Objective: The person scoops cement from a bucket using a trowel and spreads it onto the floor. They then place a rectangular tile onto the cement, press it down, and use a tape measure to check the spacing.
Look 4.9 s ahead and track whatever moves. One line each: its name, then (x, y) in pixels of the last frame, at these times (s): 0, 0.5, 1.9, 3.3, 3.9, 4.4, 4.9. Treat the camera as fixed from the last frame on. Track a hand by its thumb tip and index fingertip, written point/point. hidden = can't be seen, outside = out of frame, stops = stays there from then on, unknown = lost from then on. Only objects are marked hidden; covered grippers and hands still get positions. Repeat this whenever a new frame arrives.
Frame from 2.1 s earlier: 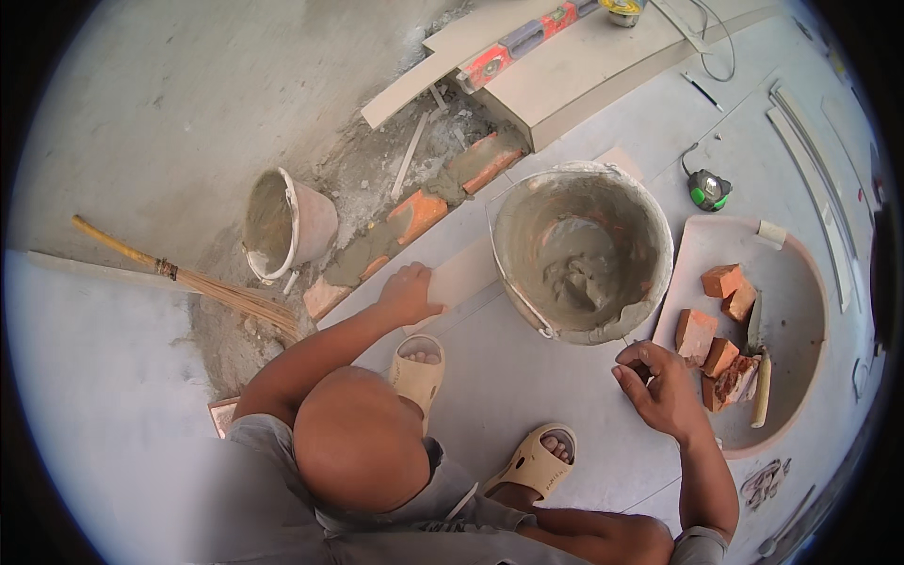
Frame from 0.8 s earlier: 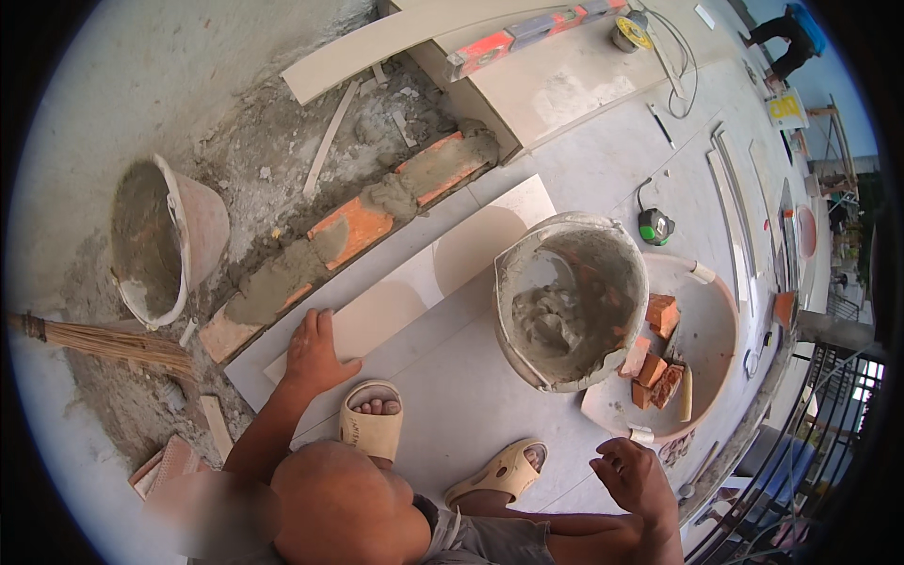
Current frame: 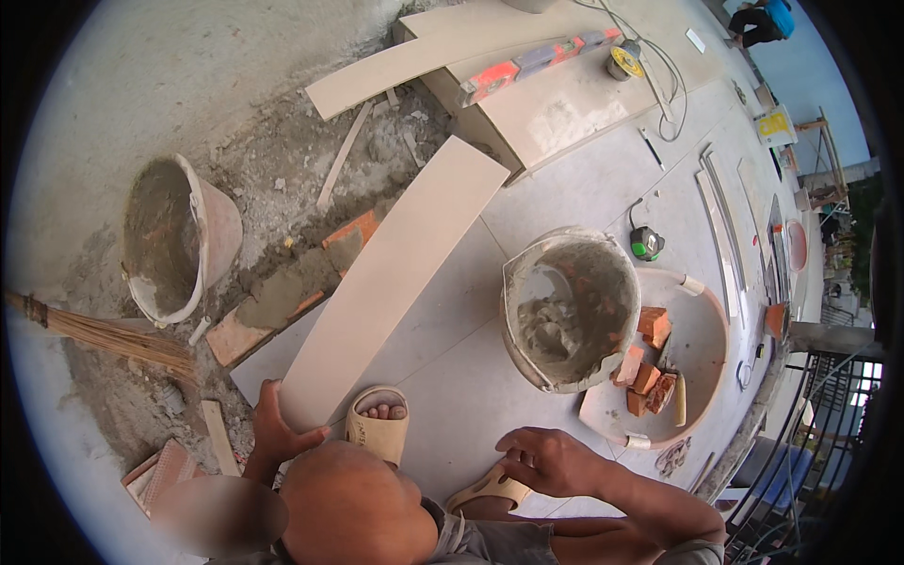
long beige tile strip: (388, 275) (504, 139) (404, 251) (403, 242) stops
left hand: (326, 429)/(290, 384) (416, 401)/(407, 322) (279, 356)/(276, 343) (285, 326)/(275, 322) stops
right hand: (502, 469)/(503, 445) (411, 310)/(426, 274) (375, 285)/(375, 285) (558, 463)/(564, 451) (598, 449)/(604, 430) stops

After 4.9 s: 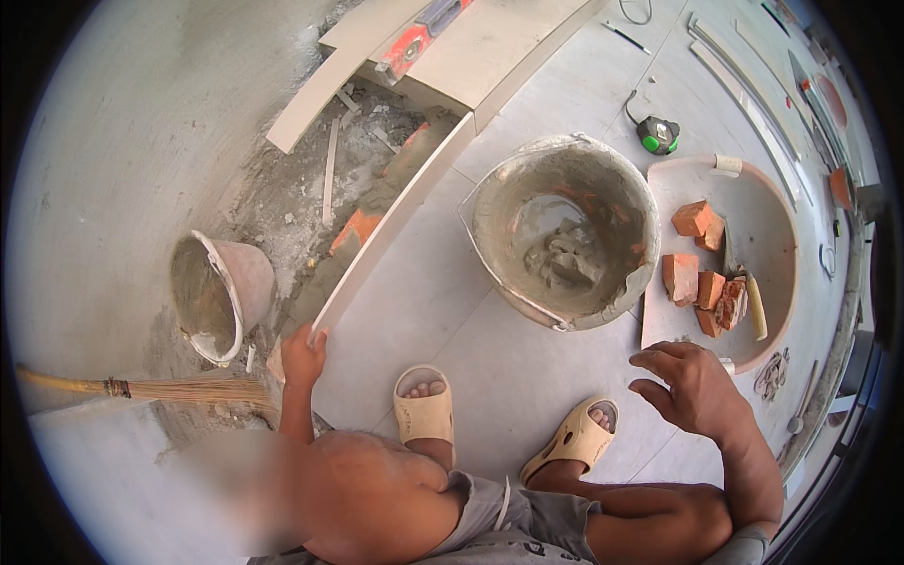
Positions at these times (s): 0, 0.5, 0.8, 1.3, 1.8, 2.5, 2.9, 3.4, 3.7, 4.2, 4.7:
long beige tile strip: (391, 222) (396, 230) (395, 245) (404, 255) (408, 263) (420, 261) (418, 263) (409, 264) (405, 267) (402, 268) (412, 260)
left hand: (323, 330)/(315, 329) (325, 348)/(313, 337) (313, 376)/(301, 365) (314, 381)/(308, 374) (317, 383)/(310, 375) (317, 385)/(308, 378) (317, 385)/(309, 377) (323, 383)/(312, 375) (323, 382)/(312, 375) (320, 384)/(310, 376) (315, 384)/(305, 378)
right hand: (639, 389)/(642, 365) (632, 382)/(634, 357) (638, 373)/(639, 350) (648, 406)/(650, 383) (605, 393)/(606, 371) (579, 369)/(584, 346) (581, 365)/(585, 340) (592, 352)/(588, 331) (588, 343)/(581, 313) (598, 345)/(592, 317) (608, 360)/(613, 334)

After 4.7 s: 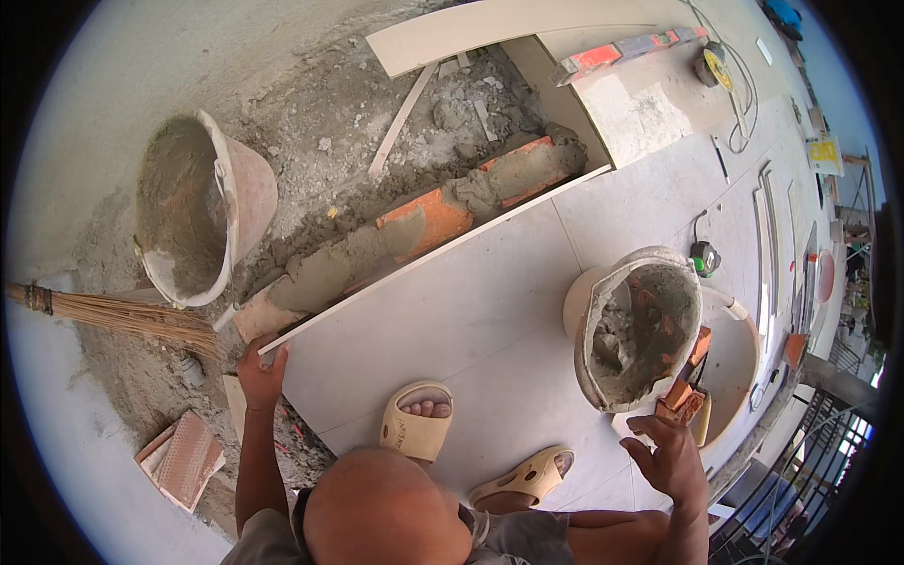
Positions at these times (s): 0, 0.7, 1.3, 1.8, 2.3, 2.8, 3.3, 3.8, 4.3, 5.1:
long beige tile strip: (438, 251) (461, 246) (477, 239) (468, 239) (484, 237) (506, 219) (479, 204) (463, 209) (482, 239) (503, 256)
bucket of wet cement: (636, 331) (636, 331) (636, 331) (636, 331) (633, 328) (602, 317) (656, 227) (733, 227) (767, 254) (767, 254)
left hand: (281, 349)/(271, 339) (280, 326)/(270, 313) (286, 316)/(270, 306) (292, 318)/(279, 307) (322, 316)/(311, 304) (324, 292)/(308, 283) (304, 288)/(285, 279) (303, 295)/(283, 284) (331, 337)/(322, 307) (358, 340)/(343, 292)
right hand: (626, 445)/(636, 426) (659, 457)/(672, 440) (613, 472)/(619, 457) (703, 391)/(710, 376) (704, 261)/(709, 267) (686, 216)/(667, 258) (738, 170)/(715, 197) (781, 267)/(763, 272) (725, 204)/(724, 201) (758, 282)/(743, 284)

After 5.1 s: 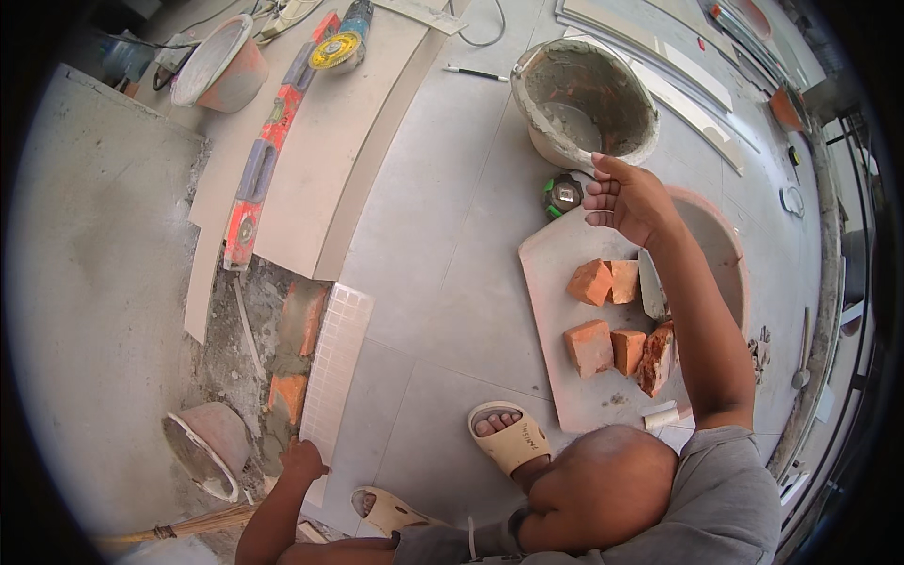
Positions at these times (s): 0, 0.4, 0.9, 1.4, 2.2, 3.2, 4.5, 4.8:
long beige tile strip: (333, 381) (339, 373) (345, 357) stops
bucket of wet cement: (583, 107) (582, 105) (486, 179) (383, 331) (409, 369) (346, 532) (355, 549) (382, 542)
wooden-handled trowel: (655, 297) (655, 297) (655, 297) (665, 297) (680, 297) (368, 458) (397, 502) (343, 369)
left hand: (329, 471)/(303, 448) (329, 428)/(305, 413) (303, 399)/(301, 399) (279, 362)/(306, 339) (330, 378)/(352, 363) (323, 543)/(343, 543) (334, 564)/(350, 551) outside/(361, 557)
right hand: (597, 154)/(594, 171) (633, 130)/(608, 142) (624, 104)/(573, 142) (491, 182)/(475, 244) (704, 308)/(709, 303) (392, 467)/(384, 454) (393, 510)/(408, 503) (354, 385)/(364, 376)

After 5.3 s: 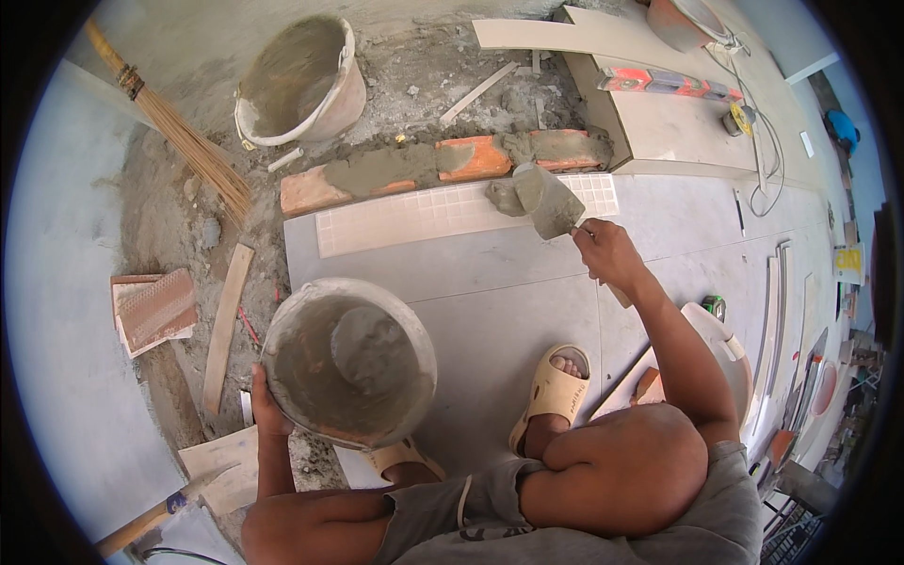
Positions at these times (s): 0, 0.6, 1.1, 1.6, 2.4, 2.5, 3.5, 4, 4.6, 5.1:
bucket of wet cement: (349, 363) (342, 365) (349, 365) (351, 365) (354, 365) (350, 365) (352, 369) (362, 382) stops
wooden-handled trowel: (568, 220) (612, 227) (542, 250) (470, 255) (560, 228) (583, 229) (562, 246) (434, 253) (384, 244) (478, 219)
right hand: (577, 235)/(582, 246) (618, 237)/(622, 253) (565, 246)/(551, 267) (478, 251)/(482, 273) (565, 241)/(576, 252) (584, 243)/(596, 254) (582, 243)/(564, 260) (446, 246)/(449, 270) (394, 241)/(417, 244) (498, 229)/(520, 228)

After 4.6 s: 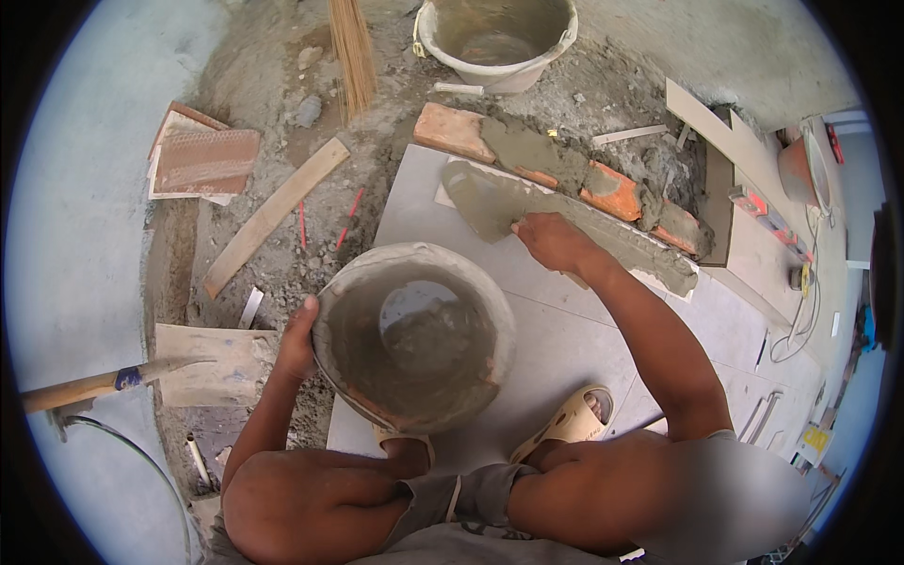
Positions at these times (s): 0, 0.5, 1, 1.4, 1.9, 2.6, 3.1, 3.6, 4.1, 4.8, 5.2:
bucket of wet cement: (412, 338) (417, 336) (461, 342) (478, 343) (453, 336) (416, 335) (414, 334) (410, 333) (413, 333) (408, 329) (405, 331)
wooden-handled trowel: (503, 220) (604, 249) (579, 290) (511, 356) (506, 382) (531, 195) (549, 228) (611, 257) (497, 222) (514, 215) (588, 249)
left hand: (308, 295)/(341, 294) (311, 288)/(343, 293) (399, 274)/(406, 291) (435, 275)/(426, 295) (363, 278)/(381, 292) (311, 290)/(339, 297) (311, 287)/(340, 292) (305, 285)/(333, 288) stops
right hand: (518, 224)/(531, 237) (620, 269)/(631, 277) (600, 349)/(613, 336) (546, 370)/(546, 359) (554, 389)/(551, 377) (544, 223)/(556, 217) (565, 236)/(578, 241) (623, 267)/(627, 284) (511, 233)/(522, 249) (528, 227)/(537, 233) (595, 263)/(603, 270)

